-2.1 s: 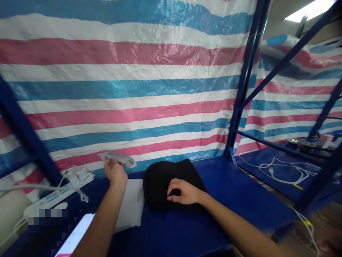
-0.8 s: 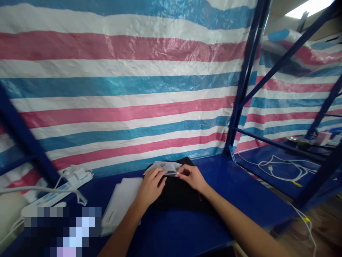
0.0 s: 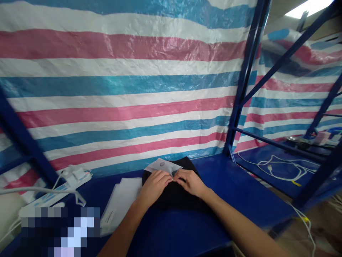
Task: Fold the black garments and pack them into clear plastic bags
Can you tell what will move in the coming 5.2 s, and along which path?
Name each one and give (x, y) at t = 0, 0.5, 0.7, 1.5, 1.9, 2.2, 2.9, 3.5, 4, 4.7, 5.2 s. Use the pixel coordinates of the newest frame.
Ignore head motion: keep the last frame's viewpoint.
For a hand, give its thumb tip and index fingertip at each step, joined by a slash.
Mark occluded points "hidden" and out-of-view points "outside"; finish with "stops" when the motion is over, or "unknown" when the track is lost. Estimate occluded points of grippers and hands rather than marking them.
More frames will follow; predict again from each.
clear plastic bag with label: (163, 167) (163, 167) (166, 166) (167, 167) (173, 163) (178, 162) (173, 176) (154, 162) (158, 164) (151, 163) (161, 170)
black garment: (167, 168) (167, 168) (168, 168) (170, 172) (172, 165) (177, 164) (176, 175) (187, 160) (183, 166) (180, 168) (180, 175)
left hand: (170, 179)/(173, 181) (168, 178)/(171, 177) (164, 174)/(167, 174) (162, 175)/(166, 174) (162, 173)/(159, 161) (163, 171)/(164, 164) (164, 173)/(163, 183) (143, 164)/(146, 165) (158, 170)/(158, 165) (143, 164)/(141, 158) (154, 171)/(157, 170)
right hand: (176, 181)/(173, 183) (176, 178)/(174, 181) (178, 173)/(177, 176) (178, 175)/(172, 172) (179, 168)/(179, 158) (183, 164)/(180, 160) (174, 178)/(172, 171) (186, 161)/(183, 162) (182, 167)/(181, 164) (179, 173)/(179, 163) (177, 181)/(172, 168)

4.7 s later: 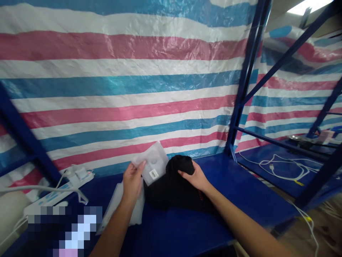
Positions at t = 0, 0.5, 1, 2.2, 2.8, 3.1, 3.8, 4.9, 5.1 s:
clear plastic bag with label: (152, 162) (161, 169) (166, 167) (163, 164) (164, 163) (138, 162) (128, 195) hidden hidden
black garment: (181, 167) (181, 174) (181, 173) (178, 179) (181, 170) (180, 169) (185, 160) (178, 168) (173, 168)
left hand: (144, 163)/(142, 158) (155, 171)/(157, 170) (163, 176)/(163, 166) (163, 177)/(168, 176) (152, 172)/(157, 171) (120, 160)/(117, 158) (132, 216)/(138, 210) (157, 161)/(158, 157) unknown
right hand: (179, 173)/(180, 162) (178, 181)/(172, 168) (186, 176)/(176, 165) (184, 189)/(166, 177) (188, 172)/(176, 161) (186, 172)/(176, 161) (185, 160)/(185, 157) (198, 149)/(187, 154) (190, 157)/(189, 154)

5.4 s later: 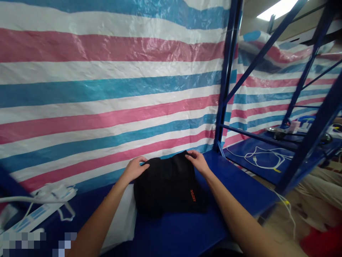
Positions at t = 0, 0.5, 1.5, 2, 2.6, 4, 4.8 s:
pile of black garments: (168, 194) (169, 191) (168, 191) (175, 191) (198, 191) stops
stack of clear plastic bags: (122, 219) (122, 219) (122, 219) (116, 223) (121, 197) (130, 195) (141, 202)
left hand: (149, 165)/(148, 164) (137, 206)/(140, 206) (146, 198)/(143, 180) (119, 200)/(108, 189) (128, 175)/(124, 172) (125, 179)/(124, 178) (148, 192)/(149, 182)
right hand: (185, 156)/(186, 154) (207, 212)/(200, 208) (161, 199)/(155, 177) (177, 200)/(168, 178) (156, 165)/(155, 153) (143, 176)/(147, 168) (150, 181)/(150, 176)

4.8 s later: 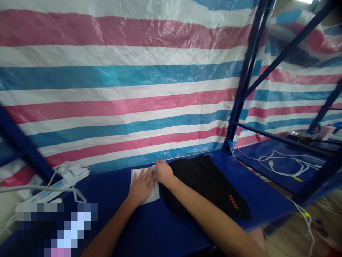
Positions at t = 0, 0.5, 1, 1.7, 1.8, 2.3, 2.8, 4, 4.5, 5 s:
left hand: (152, 181)/(154, 171) (153, 182)/(151, 171) (152, 181)/(147, 170) (155, 180)/(149, 171) (155, 180)/(150, 171) (156, 181)/(155, 170) (155, 182)/(155, 170) (159, 187)/(157, 172) (161, 190)/(157, 172) (159, 179)/(155, 170)
right hand: (155, 171)/(156, 165) (154, 179)/(151, 173) (154, 178)/(151, 173) (158, 176)/(156, 170) (158, 176)/(156, 171) (157, 175)/(155, 171) (157, 176)/(153, 166) (157, 174)/(153, 171) (156, 173)/(153, 172) (175, 173)/(173, 162)

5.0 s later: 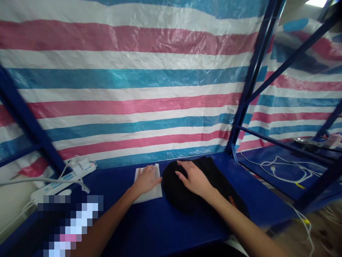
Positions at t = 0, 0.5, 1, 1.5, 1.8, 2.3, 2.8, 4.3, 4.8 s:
black garment: hidden hidden hidden hidden (180, 171) (182, 175) (178, 164) (177, 166) (163, 195)
pile of black garments: (200, 186) (195, 183) (173, 164) (173, 164) (173, 157) stops
stack of clear plastic bags: (148, 184) (144, 190) (135, 203) (138, 199) stops
left hand: (161, 177)/(158, 168) (157, 173)/(160, 168) (152, 182)/(148, 164) (159, 175)/(163, 173) (160, 169)/(163, 168) (162, 173)/(163, 175) (162, 159)/(163, 157) (159, 164)/(162, 156) (153, 209)/(154, 198)
right hand: (178, 172)/(176, 162) (182, 193)/(180, 174) (160, 171)/(162, 160) (190, 181)/(184, 170) (200, 172)/(196, 170) (206, 170)/(200, 168) (195, 158)/(196, 158) (195, 158)/(197, 155) (174, 189)/(167, 184)

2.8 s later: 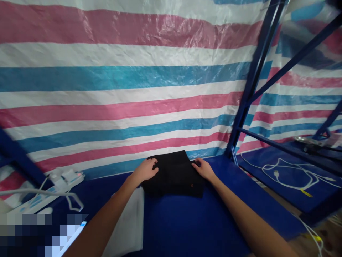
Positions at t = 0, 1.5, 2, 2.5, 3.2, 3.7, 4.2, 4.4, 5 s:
black garment: (174, 172) (173, 176) (156, 217) (173, 227) (180, 213) (183, 235) (170, 174) (172, 193) (174, 199)
left hand: (157, 168)/(158, 164) (153, 176)/(156, 165) (143, 238)/(146, 221) outside (184, 192)/(184, 184) (182, 227)/(175, 212) (162, 184)/(168, 178) (165, 200)/(168, 197) (171, 197)/(172, 201)
right hand: (193, 164)/(194, 164) (193, 165)/(195, 161) (169, 209)/(161, 202) (178, 251)/(169, 255) (190, 199)/(196, 187) (195, 229)/(185, 213) (186, 175)/(176, 173) (179, 205)/(176, 196) (180, 200)/(175, 194)

